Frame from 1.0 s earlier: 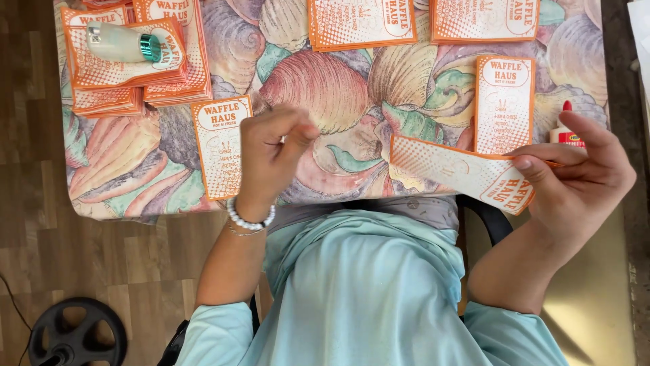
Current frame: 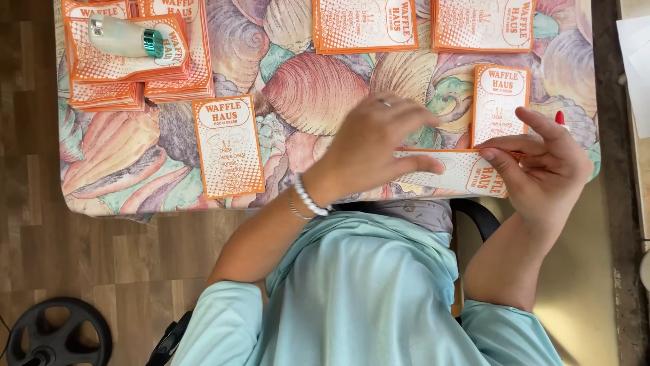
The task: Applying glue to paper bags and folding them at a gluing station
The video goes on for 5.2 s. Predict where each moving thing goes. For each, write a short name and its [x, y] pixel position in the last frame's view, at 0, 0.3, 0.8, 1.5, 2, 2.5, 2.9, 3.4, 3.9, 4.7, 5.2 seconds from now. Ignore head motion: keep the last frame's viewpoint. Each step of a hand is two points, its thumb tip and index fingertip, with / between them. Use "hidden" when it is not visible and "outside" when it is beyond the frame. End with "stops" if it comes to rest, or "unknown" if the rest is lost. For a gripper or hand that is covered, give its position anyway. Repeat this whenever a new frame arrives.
orange and white Waffle Haus paper bag: [459, 172] [470, 173] [465, 176] [475, 194] [468, 185] [471, 174] [470, 166] [467, 166] [500, 118] [501, 111] [505, 108]
orange and white Waffle Haus paper bag: [230, 146] [230, 146] [230, 146] [230, 146] [230, 146] [230, 146] [230, 146] [230, 146] [230, 146] [256, 158] [378, 116]
left hand: [437, 166]/[423, 136] [409, 148]/[404, 147] [429, 179]/[421, 140] [415, 181]/[419, 175] [364, 144]/[353, 143] [432, 141]/[427, 145] [398, 115]/[401, 111] [414, 110]/[417, 118] [391, 141]/[397, 151] [256, 197]/[266, 192] [368, 159]/[360, 157]
right hand: [490, 147]/[524, 111] [529, 155]/[587, 126] [534, 170]/[593, 142] [559, 186]/[556, 183] [550, 171]/[608, 140] [524, 156]/[581, 132] [524, 149]/[574, 126] [568, 151]/[569, 120] [525, 110]/[500, 120] [512, 113]/[545, 90] [508, 124]/[519, 111]

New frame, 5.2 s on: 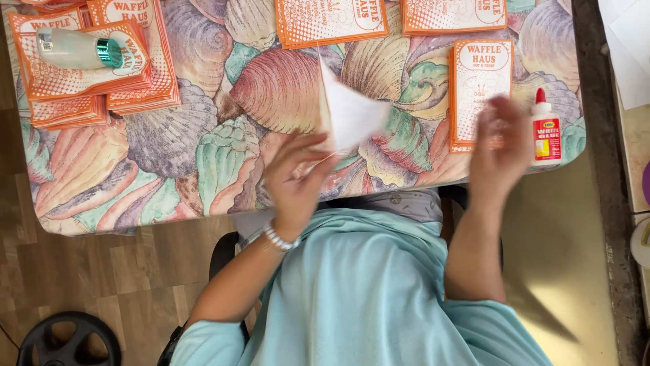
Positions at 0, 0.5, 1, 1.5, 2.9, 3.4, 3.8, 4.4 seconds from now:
orange and white Waffle Haus paper bag: [345, 114] [369, 118] [358, 114] stops
white glue bottle with red cap: [544, 130] [544, 130] [544, 130] [544, 130] [351, 151] [352, 154] [354, 152] [371, 149]
left hand: [338, 160]/[329, 158] [334, 133]/[315, 124] [320, 157]/[321, 139] [309, 165]/[316, 142] [311, 172]/[311, 155] stops
right hand: [480, 111]/[491, 97] [412, 131]/[415, 109] [366, 137]/[369, 119] [520, 137]/[550, 116] [338, 168]/[357, 140] [337, 165]/[357, 145] [338, 160]/[358, 141] [359, 153]/[384, 138]

